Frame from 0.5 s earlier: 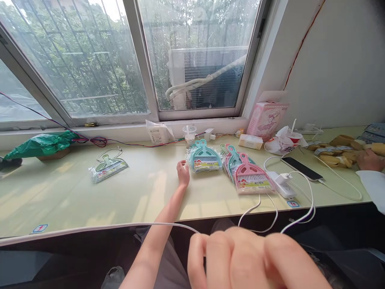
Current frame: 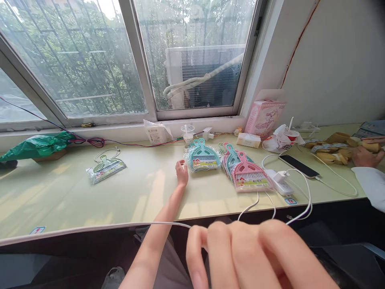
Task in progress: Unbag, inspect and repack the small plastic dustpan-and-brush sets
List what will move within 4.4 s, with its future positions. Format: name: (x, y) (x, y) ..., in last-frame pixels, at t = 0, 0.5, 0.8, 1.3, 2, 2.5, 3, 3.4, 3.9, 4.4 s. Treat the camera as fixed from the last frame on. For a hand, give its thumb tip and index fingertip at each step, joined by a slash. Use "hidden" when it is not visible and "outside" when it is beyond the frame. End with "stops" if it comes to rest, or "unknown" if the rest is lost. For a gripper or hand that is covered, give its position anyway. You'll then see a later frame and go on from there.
green dustpan: (106, 167) (106, 167) (106, 167) (105, 167) (159, 170) (162, 170) (158, 164) (158, 164) (163, 164) (162, 166)
green hand brush: (106, 168) (106, 168) (106, 168) (106, 168) (159, 171) (162, 171) (159, 166) (159, 165) (163, 166) (163, 167)
colorful paper label: (108, 173) (108, 173) (108, 173) (105, 173) (163, 176) (165, 177) (162, 173) (164, 170) (169, 170) (167, 171)
clear plastic bag: (105, 170) (105, 170) (105, 170) (103, 170) (158, 173) (163, 173) (161, 169) (162, 168) (167, 166) (166, 169)
left hand: (185, 165)/(185, 162) (179, 165)/(179, 161) (150, 166)/(150, 162) (123, 174)/(119, 168) (164, 172)/(167, 167) (162, 170)/(158, 167) (156, 164)/(150, 162) (152, 162)/(152, 160) (151, 161)/(157, 160) (129, 164)/(138, 162)

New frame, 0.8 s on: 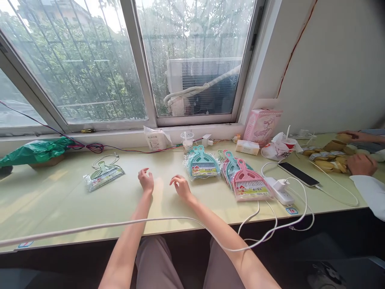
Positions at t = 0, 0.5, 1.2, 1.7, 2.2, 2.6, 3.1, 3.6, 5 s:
green dustpan: (105, 173) (104, 174) (158, 178) (161, 178) (157, 172) (158, 172) (162, 172) (161, 174) (145, 167)
green hand brush: (105, 174) (104, 175) (158, 178) (161, 178) (158, 173) (158, 173) (163, 173) (162, 175) (158, 169)
colorful paper label: (105, 180) (103, 180) (160, 185) (161, 186) (159, 181) (160, 178) (165, 179) (164, 179) (161, 188)
clear plastic bag: (103, 177) (101, 177) (158, 181) (163, 181) (161, 176) (162, 175) (168, 173) (165, 176) (75, 196)
left hand: (149, 173)/(149, 169) (121, 180)/(117, 174) (163, 179)/(166, 174) (161, 177)/(157, 174) (155, 171)/(149, 169) (152, 169)/(151, 166) (150, 168)/(156, 167) (127, 170)/(136, 169) (134, 174)/(140, 172)
right hand: (177, 185)/(169, 187) (176, 189)/(167, 193) (171, 184)/(168, 180) (173, 183)/(171, 184) (171, 180)/(170, 178) (171, 180)/(172, 184) (174, 174)/(179, 176) (173, 176)/(177, 176) (162, 172)/(158, 170)

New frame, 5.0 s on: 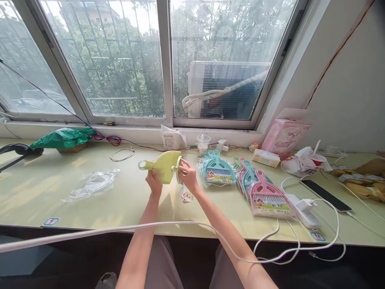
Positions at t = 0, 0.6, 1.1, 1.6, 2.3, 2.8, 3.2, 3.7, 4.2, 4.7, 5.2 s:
green dustpan: (165, 166) (154, 177) (154, 172) (180, 181) (180, 182) (157, 163) (154, 167) (163, 168) (176, 168) stops
green hand brush: (179, 170) (176, 197) (177, 186) (180, 182) (179, 184) (159, 165) (156, 168) (165, 170) (178, 169) stops
colorful paper label: (187, 195) (187, 195) (187, 195) (187, 195) (187, 195) (187, 195) (187, 195) (174, 192) (180, 181) stops
left hand: (150, 171)/(154, 169) (143, 175)/(142, 176) (142, 168)/(143, 166) (179, 177)/(180, 170) (178, 173)/(179, 172) (157, 167)/(156, 166) (153, 171)/(148, 169) (160, 170)/(156, 168) (171, 172)/(169, 166) (179, 179)/(175, 166) (173, 173)/(173, 165)
right hand: (177, 173)/(173, 170) (176, 185)/(179, 188) (181, 176)/(180, 173) (188, 173)/(187, 171) (185, 174)/(188, 176) (186, 174)/(185, 170) (176, 187)/(179, 179) (179, 185)/(179, 177) (184, 175)/(186, 175) (188, 173)/(190, 178) (186, 174)/(188, 178)

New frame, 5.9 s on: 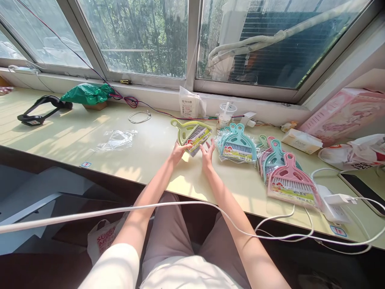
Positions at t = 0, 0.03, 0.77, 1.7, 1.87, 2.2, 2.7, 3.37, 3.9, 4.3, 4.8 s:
green dustpan: (192, 134) (193, 134) (198, 138) (196, 138) (195, 140) (193, 142) (192, 144) (197, 143) (198, 144) (194, 148) (190, 147)
green hand brush: (194, 135) (194, 135) (199, 139) (198, 139) (196, 141) (194, 143) (193, 145) (198, 144) (198, 145) (195, 148) (191, 148)
colorful paper label: (198, 138) (198, 138) (203, 142) (202, 144) (199, 144) (198, 146) (197, 147) (202, 147) (202, 147) (199, 149) (195, 149)
clear plastic bag: (117, 140) (117, 140) (117, 140) (117, 140) (117, 140) (117, 140) (169, 141) (167, 142) (171, 140) (166, 136) (175, 127)
left hand: (193, 146)/(189, 133) (193, 146)/(189, 133) (200, 150)/(194, 137) (197, 149)/(193, 140) (198, 151)/(192, 140) (167, 135)/(158, 129) (164, 137)/(165, 137) (159, 138)/(158, 131) (167, 143)/(173, 146) (170, 144)/(171, 141) (170, 137)/(172, 135)
right hand: (201, 145)/(210, 137) (201, 145)/(208, 137) (206, 145)/(209, 143) (202, 146)/(205, 144) (202, 146)/(205, 144) (200, 146)/(204, 145) (197, 146)/(201, 144) (202, 147)/(205, 144) (202, 147)/(205, 144) (200, 150)/(203, 147) (197, 149)/(199, 147)

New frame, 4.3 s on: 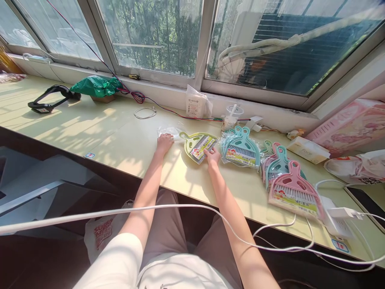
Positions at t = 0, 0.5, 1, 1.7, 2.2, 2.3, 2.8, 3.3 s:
green dustpan: (198, 147) (194, 146) (196, 142) (194, 144) (205, 137) (205, 136) (209, 135) (204, 135)
green hand brush: (199, 147) (194, 147) (197, 142) (196, 144) (205, 138) (205, 137) (209, 137) (205, 137)
colorful paper label: (203, 149) (199, 148) (201, 145) (197, 145) (209, 142) (209, 142) (211, 142) (208, 144)
clear plastic bag: (170, 133) (180, 125) (178, 125) (186, 125) (196, 115) (196, 114) (203, 115) (201, 112)
left hand: (174, 141)/(175, 138) (174, 134)/(177, 132) (176, 133)/(179, 130) (187, 138)/(191, 135) (179, 129)/(167, 123) (175, 128)/(171, 127) (198, 140)/(193, 129) (199, 144)/(199, 136)
right hand: (204, 149)/(207, 147) (200, 149)/(203, 147) (202, 146)/(204, 144) (199, 147)/(202, 145) (209, 143)/(212, 143) stops

